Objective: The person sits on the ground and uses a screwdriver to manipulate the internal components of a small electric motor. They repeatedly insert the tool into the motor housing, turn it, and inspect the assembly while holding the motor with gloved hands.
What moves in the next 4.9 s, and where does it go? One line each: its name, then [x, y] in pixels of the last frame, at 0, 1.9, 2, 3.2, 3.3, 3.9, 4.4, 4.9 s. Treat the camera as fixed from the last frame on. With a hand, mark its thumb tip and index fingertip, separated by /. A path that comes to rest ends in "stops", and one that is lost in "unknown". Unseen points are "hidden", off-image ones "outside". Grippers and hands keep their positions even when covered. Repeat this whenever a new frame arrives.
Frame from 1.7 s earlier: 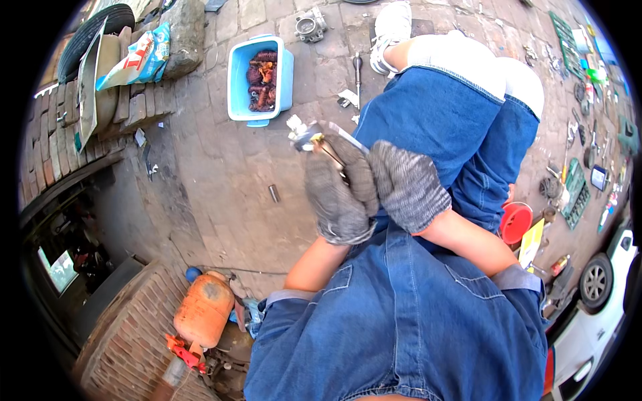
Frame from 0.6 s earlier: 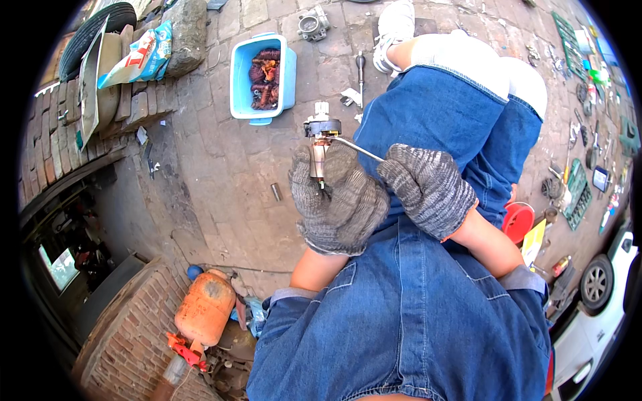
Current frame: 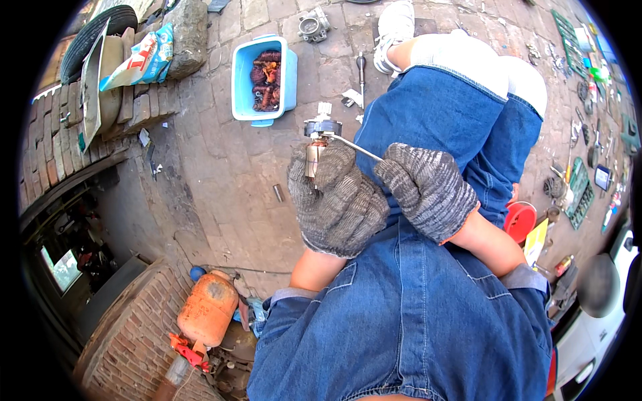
small electric motor armature with gear: [318, 145] [338, 169] [338, 168] [354, 166] [354, 166] [366, 166] [367, 167] [355, 156]
bent screwdriver with black and yellow handle: [374, 156] [379, 184] [380, 183] [383, 127] [383, 128] [385, 120] [383, 121] [374, 119]
left hand: [299, 161]/[325, 176] [299, 170]/[338, 164] [302, 166]/[345, 166] [346, 189]/[365, 171] [350, 187]/[363, 172] [367, 198]/[368, 166] [371, 194]/[365, 163] [363, 168]/[367, 148]
right hand: [391, 183]/[381, 168] [392, 211]/[382, 205] [391, 208]/[383, 203] [364, 162]/[359, 147] [367, 167]/[359, 146] [384, 162]/[362, 150] [382, 164]/[361, 143] [370, 147]/[354, 130]

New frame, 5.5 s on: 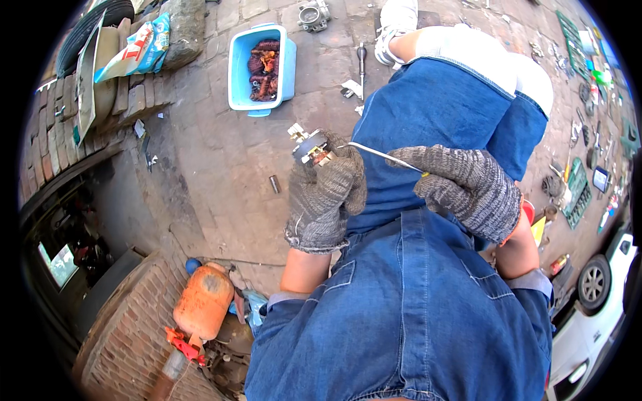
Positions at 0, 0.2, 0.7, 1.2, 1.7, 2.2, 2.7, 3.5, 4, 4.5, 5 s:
small electric motor armature with gear: [316, 152] [318, 152] [317, 147] [297, 125] [246, 144] [247, 144] [250, 155] [311, 148] [317, 147] [317, 146] [323, 145]
bent screwdriver with black and yellow handle: [407, 165] [399, 168] [378, 158] [334, 130] [344, 138] [358, 150] [358, 161] [316, 82] [387, 160] [390, 164] [397, 158]
left hand: [344, 161]/[343, 147] [351, 164]/[341, 144] [349, 141]/[345, 142] [311, 123]/[320, 129] [271, 135]/[271, 134] [216, 156]/[277, 105] [248, 183]/[285, 124] [344, 159]/[350, 142] [345, 161]/[352, 137] [346, 161]/[352, 142] [365, 147]/[379, 141]
right hand: [429, 180]/[406, 156] [417, 187]/[394, 160] [401, 181]/[387, 156] [381, 144]/[361, 129] [362, 106]/[346, 92] [386, 164]/[358, 132] [374, 184]/[358, 147] [331, 118]/[323, 77] [414, 170]/[398, 165] [410, 173]/[395, 169] [411, 160]/[400, 178]

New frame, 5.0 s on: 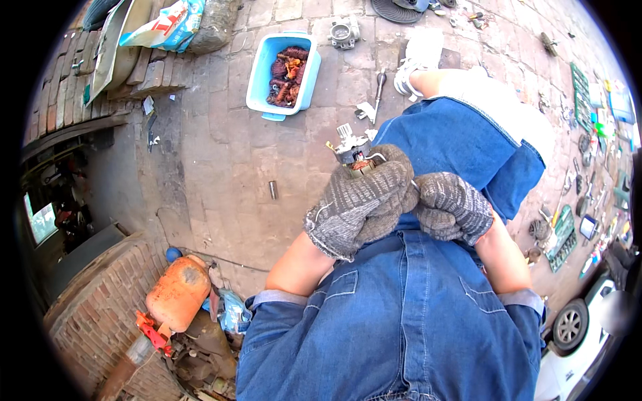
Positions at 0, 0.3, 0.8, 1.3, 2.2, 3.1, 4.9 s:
small electric motor armature with gear: [356, 157] [353, 149] [353, 163] [358, 175] [352, 169] [351, 171] [377, 177]
bent screwdriver with black and yellow handle: [412, 182] [414, 174] [404, 180] [377, 181] [405, 188] [407, 192] [403, 134]
left hand: [396, 166]/[405, 164] [388, 156]/[405, 159] [392, 160]/[400, 179] [397, 181]/[398, 196] [389, 180]/[389, 192] [391, 187]/[403, 188] [393, 198]/[375, 173]
right hand: [425, 186]/[412, 201] [425, 180]/[416, 184] [417, 199]/[415, 189] [412, 223]/[401, 206] [416, 201]/[413, 191] [415, 201]/[428, 195] [395, 161]/[381, 154]

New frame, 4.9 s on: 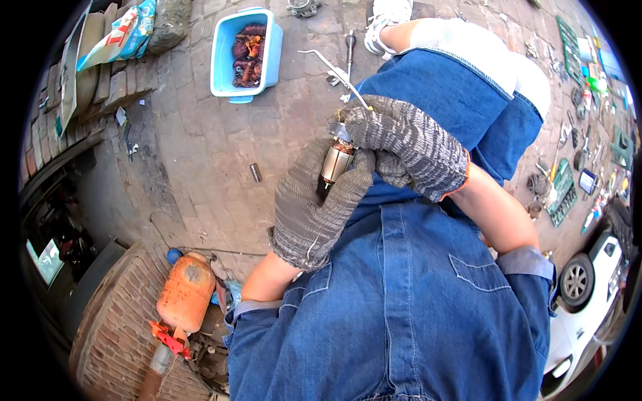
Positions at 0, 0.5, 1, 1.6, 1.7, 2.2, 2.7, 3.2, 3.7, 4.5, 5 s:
small electric motor armature with gear: [339, 153] [341, 154] [344, 152] [338, 148] [336, 148] [335, 150] [335, 147] [342, 146] [355, 147] [347, 140] [326, 135]
bent screwdriver with black and yellow handle: [360, 99] [364, 99] [366, 99] [420, 138] [417, 155] [404, 168] [400, 166] [394, 169] [391, 167] [370, 165] [392, 151]
left hand: [363, 174]/[340, 147] [363, 172]/[331, 139] [363, 178]/[326, 139] [321, 173]/[337, 137] [322, 171]/[334, 134] [323, 179]/[324, 136] [329, 173]/[324, 136] [341, 168]/[337, 136] [339, 166]/[349, 139] [355, 157]/[365, 143] [351, 158]/[341, 122]
right hand: [352, 133]/[340, 126] [361, 129]/[344, 123] [366, 131]/[341, 124] [429, 164]/[409, 152] [420, 184]/[412, 169] [410, 191]/[403, 178] [408, 185]/[398, 177] [401, 188]/[390, 184] [407, 183]/[393, 196] [381, 188]/[371, 167] [403, 174]/[404, 159]

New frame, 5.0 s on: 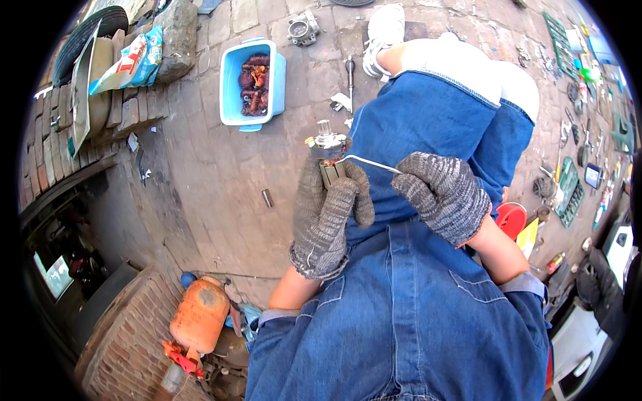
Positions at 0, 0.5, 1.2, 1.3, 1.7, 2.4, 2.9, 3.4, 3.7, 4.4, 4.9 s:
small electric motor armature with gear: [330, 158] [334, 170] [346, 173] [346, 172] [352, 172] [356, 167] [344, 159] [327, 149] [315, 146] [325, 139] [333, 142]
bent screwdriver with black and yellow handle: [391, 169] [392, 179] [427, 161] [419, 159] [398, 162] [399, 175] [392, 203] [320, 226] [271, 240] [366, 127] [392, 130]
left hand: [352, 178]/[344, 146] [359, 181]/[345, 159] [376, 198]/[356, 162] [375, 197]/[350, 160] [371, 207]/[346, 159] [361, 183]/[358, 168] [353, 181]/[346, 159] [342, 178]/[340, 154] [331, 181]/[329, 155] [320, 160]/[335, 150] [321, 162]/[346, 150]
right hand: [402, 189]/[403, 176] [402, 197]/[403, 186] [392, 207]/[403, 178] [381, 208]/[394, 173] [381, 183]/[384, 165] [383, 189]/[388, 175] [404, 211]/[400, 185] [343, 229]/[327, 202] [338, 193]/[323, 162] [359, 157]/[358, 136] [371, 169]/[373, 164]

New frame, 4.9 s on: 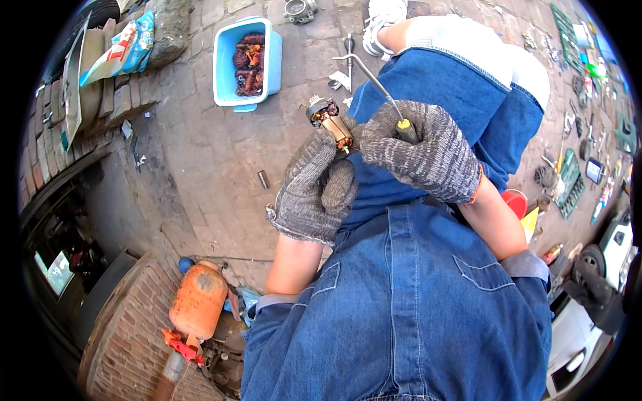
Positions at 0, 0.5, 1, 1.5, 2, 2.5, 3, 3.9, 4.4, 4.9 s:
small electric motor armature with gear: [330, 121] [312, 136] [321, 148] [308, 150] [309, 136] [321, 160] [310, 165] [304, 171] [306, 173] [313, 167]
bent screwdriver with black and yellow handle: [395, 108] [398, 124] [440, 128] [488, 117] [426, 136] [398, 168] [391, 173] [385, 177] [383, 178] [401, 171]
left hand: [317, 143]/[345, 129] [292, 147]/[327, 116] [319, 171]/[336, 124] [292, 174]/[329, 132] [283, 156]/[327, 124] [298, 175]/[349, 140] [272, 178]/[352, 143] [270, 183]/[312, 157] [273, 185]/[315, 159] [268, 188]/[318, 139]
right hand: [372, 150]/[374, 145] [375, 167]/[366, 153] [403, 166]/[401, 153] [438, 144]/[438, 132] [402, 179]/[406, 157] [417, 184]/[411, 180] [410, 192]/[405, 182] [404, 194]/[400, 181] [399, 195]/[397, 182] [400, 190]/[402, 182]

